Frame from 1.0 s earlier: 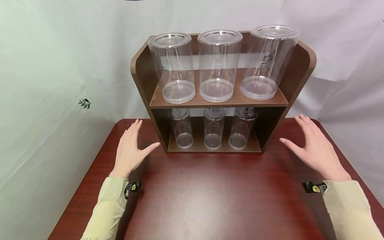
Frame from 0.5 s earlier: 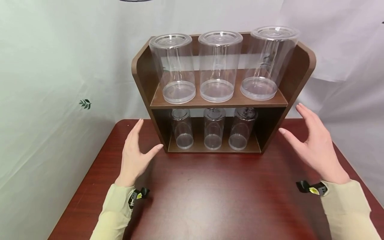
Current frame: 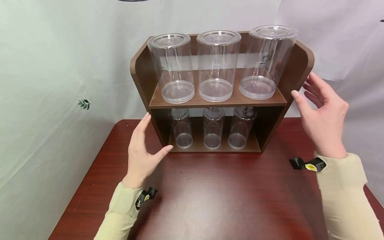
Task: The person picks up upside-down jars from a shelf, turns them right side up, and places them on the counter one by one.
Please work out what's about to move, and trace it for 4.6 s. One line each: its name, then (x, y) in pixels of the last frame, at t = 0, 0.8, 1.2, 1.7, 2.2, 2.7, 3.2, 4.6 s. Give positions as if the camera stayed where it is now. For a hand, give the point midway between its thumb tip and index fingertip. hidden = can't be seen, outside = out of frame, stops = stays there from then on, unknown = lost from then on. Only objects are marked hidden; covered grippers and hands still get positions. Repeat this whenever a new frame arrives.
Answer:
large clear plastic jar: (173, 68) (173, 68) (173, 68) (174, 68) (173, 68) (169, 73) (171, 90) (202, 143)
left hand: (156, 131) (156, 102) (158, 78) (160, 58) (159, 58) (153, 68) (155, 90) (187, 143)
right hand: (301, 81) (298, 82) (298, 83) (296, 83) (297, 82) (297, 81) (296, 80) (241, 141)

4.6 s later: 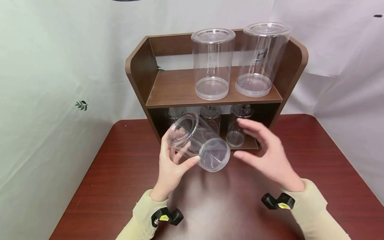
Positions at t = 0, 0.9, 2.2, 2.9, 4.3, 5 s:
large clear plastic jar: (199, 142) (211, 148) (246, 147) (272, 145) (295, 124) (289, 123)
left hand: (184, 142) (173, 139) (133, 88) (134, 84) stops
right hand: (237, 139) (227, 155) (255, 144) (281, 139) (306, 113) (300, 113)

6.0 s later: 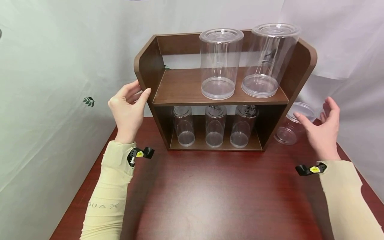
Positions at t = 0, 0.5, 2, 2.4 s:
right hand: (315, 105) (321, 90) (248, 80) (233, 74)

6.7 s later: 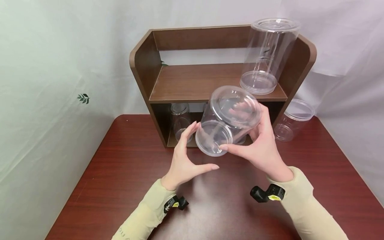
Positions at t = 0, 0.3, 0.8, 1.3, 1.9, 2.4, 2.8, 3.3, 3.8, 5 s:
large clear plastic jar: (227, 121) (221, 131) (220, 134) (207, 132) (185, 125) (155, 125) (128, 131) (111, 126) (131, 118) (141, 117)
left hand: (204, 145) (208, 148) (205, 149) (190, 145) (164, 138) (129, 134) (98, 133) (91, 123) (118, 109) (127, 105)
right hand: (232, 126) (227, 136) (230, 137) (266, 116) (308, 90) (301, 82) (299, 80) (297, 78) stops

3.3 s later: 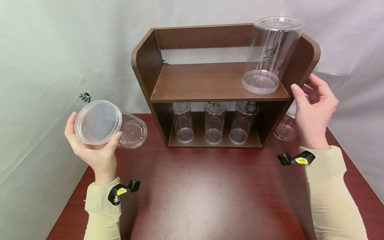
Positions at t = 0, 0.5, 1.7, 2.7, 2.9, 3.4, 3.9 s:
large clear plastic jar: (112, 126) (132, 118) (142, 117) (148, 124) stops
left hand: (92, 122) (119, 108) (128, 104) (142, 75) (142, 74) (138, 72) (138, 72)

